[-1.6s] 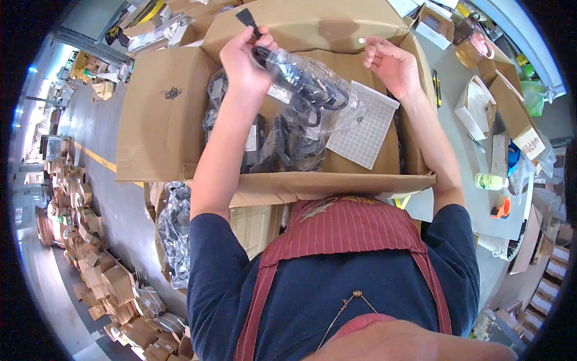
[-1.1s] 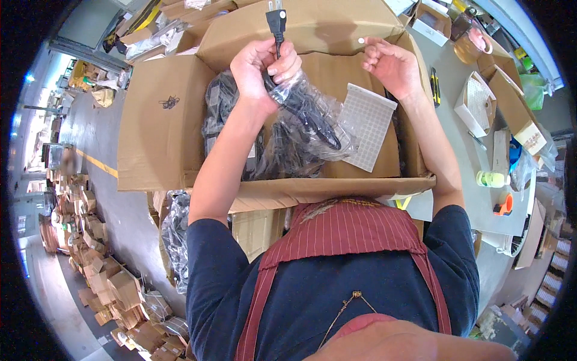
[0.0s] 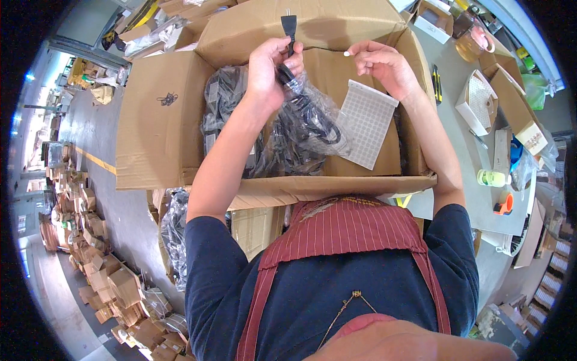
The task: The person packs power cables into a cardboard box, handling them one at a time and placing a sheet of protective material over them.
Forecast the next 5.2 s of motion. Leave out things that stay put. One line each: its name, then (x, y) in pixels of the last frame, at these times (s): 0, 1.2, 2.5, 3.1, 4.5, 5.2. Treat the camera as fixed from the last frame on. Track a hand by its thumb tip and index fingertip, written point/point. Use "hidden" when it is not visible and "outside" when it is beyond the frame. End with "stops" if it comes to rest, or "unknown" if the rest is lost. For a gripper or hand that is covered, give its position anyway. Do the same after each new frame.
black power cable in clear plastic bag: (310, 113) (311, 109) (313, 112) (313, 111) (365, 105) (363, 105)
left hand: (286, 37)/(296, 49) (290, 42)/(301, 52) (293, 43)/(304, 53) (271, 32)/(280, 38) (366, 87)/(359, 74) (328, 88)/(323, 85)
right hand: (367, 54)/(353, 53) (360, 58)/(348, 57) (362, 60)/(350, 57) (364, 56)/(352, 54) (357, 60)/(360, 27) (371, 63)/(360, 25)

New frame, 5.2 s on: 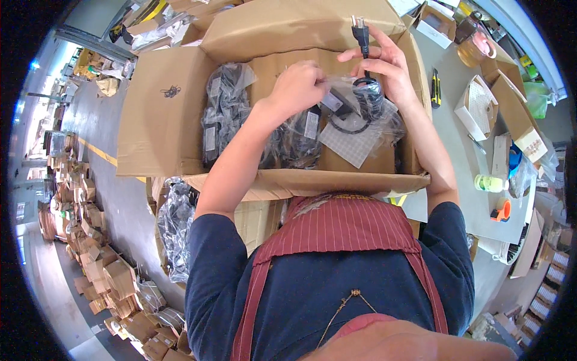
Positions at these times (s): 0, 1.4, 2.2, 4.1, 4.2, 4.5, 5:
black power cable in clear plastic bag: (359, 104) (208, 145) (142, 282) (159, 234) stops
small round white sticker: hidden (363, 24) (359, 29) (352, 41) (354, 40) (355, 42) (359, 38)
left hand: (325, 87)/(321, 84) (97, 136)/(105, 122) (93, 299)/(90, 292) (298, 76)/(289, 62) (298, 74)/(287, 62) (305, 82)/(291, 72) (314, 87)/(300, 79)
right hand: (366, 62)/(358, 26) (380, 40)/(367, 27) (375, 39)/(363, 27) (359, 59)/(356, 43) (360, 58)/(357, 43) (361, 59)/(358, 44) (366, 56)/(362, 40)

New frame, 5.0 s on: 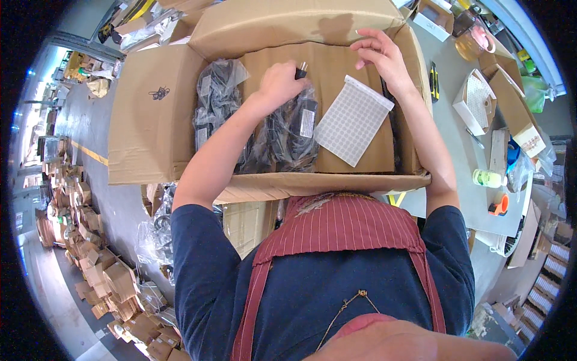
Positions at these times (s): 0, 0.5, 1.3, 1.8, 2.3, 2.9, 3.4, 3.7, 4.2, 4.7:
small round white sticker: (356, 32) (352, 27) (335, 52) (330, 60) (331, 63) (331, 63) (330, 64) (330, 64) (331, 65) (335, 60)
left hand: (310, 82)/(294, 74) (313, 54)/(329, 66) (310, 56)/(330, 71) (311, 57)/(329, 73) (312, 57)/(326, 72) (312, 57)/(329, 72) (313, 57)/(329, 74) (313, 57)/(327, 73) (313, 58)/(329, 75) (313, 58)/(334, 75)
right hand: (364, 51)/(360, 33) (362, 45)/(356, 31) (345, 60)/(343, 57) (339, 64)/(336, 62) (339, 69)/(334, 63) (338, 69)/(333, 62) (339, 68)/(335, 63) (339, 69)/(334, 63) (339, 68)/(335, 64) (341, 58)/(335, 55)

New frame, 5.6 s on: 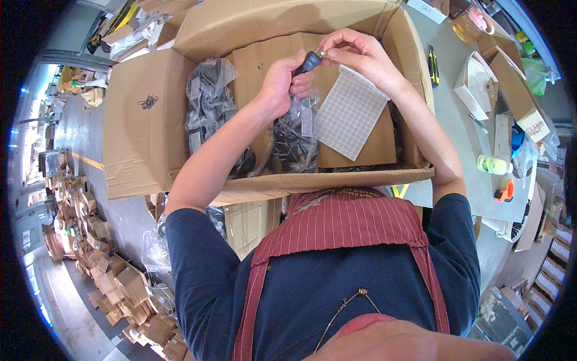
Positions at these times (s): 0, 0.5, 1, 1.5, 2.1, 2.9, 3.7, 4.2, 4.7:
left hand: (302, 51)/(326, 65) (302, 51)/(326, 65) (301, 50)/(325, 65) (302, 51)/(326, 65) (301, 51)/(326, 66) (304, 54)/(313, 68) (303, 51)/(322, 65) stops

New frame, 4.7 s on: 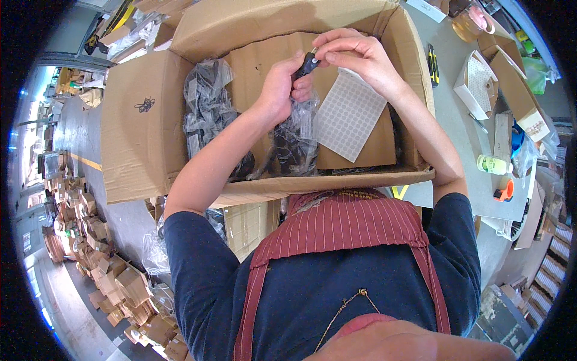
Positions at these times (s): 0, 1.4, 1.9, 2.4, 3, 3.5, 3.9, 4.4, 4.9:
black power cable in clear plastic bag: (293, 136) (294, 139) (287, 127) (254, 76) (257, 83) (253, 80) (279, 86) (315, 113) (302, 116)
small round white sticker: (315, 60) (324, 68) (294, 41) hidden hidden hidden hidden hidden hidden
left hand: (300, 52)/(318, 66) (310, 56)/(327, 79) (278, 31)/(308, 45) (179, 23)/(204, 12) (236, 45)/(232, 40) (213, 15)/(220, 23) (346, 91)/(350, 86) (342, 89)/(348, 73) (307, 62)/(295, 52)
right hand: (330, 57)/(320, 56) (330, 66)/(318, 57) (333, 56)/(322, 48) (321, 80)/(309, 68) (327, 80)/(316, 71) (327, 76)/(317, 68) (317, 87)/(309, 67) (314, 83)/(305, 67) (317, 91)/(302, 59)

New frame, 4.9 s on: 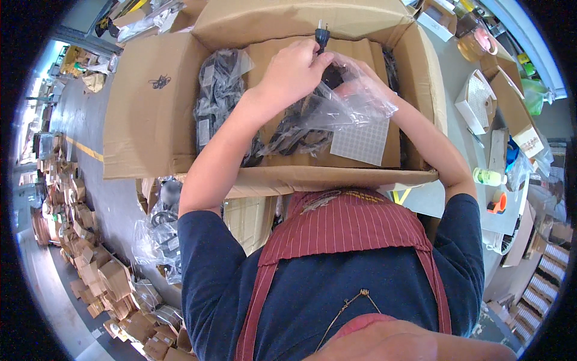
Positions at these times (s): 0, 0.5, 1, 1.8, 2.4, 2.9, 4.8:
black power cable in clear plastic bag: (316, 113) (314, 111) (314, 111) (309, 117) (314, 111) (318, 116) (170, 228)
left hand: (327, 61)/(315, 51) (318, 61)/(306, 57) (327, 57)/(326, 49) (338, 67)/(336, 57) (339, 56)/(335, 54) (347, 88)/(338, 80) (127, 202)/(126, 205)
right hand: (332, 90)/(320, 59) (341, 91)/(322, 62) (339, 84)/(326, 61) (335, 82)/(321, 70) (345, 56)/(334, 53) (370, 39)/(350, 40) (357, 52)/(352, 56)

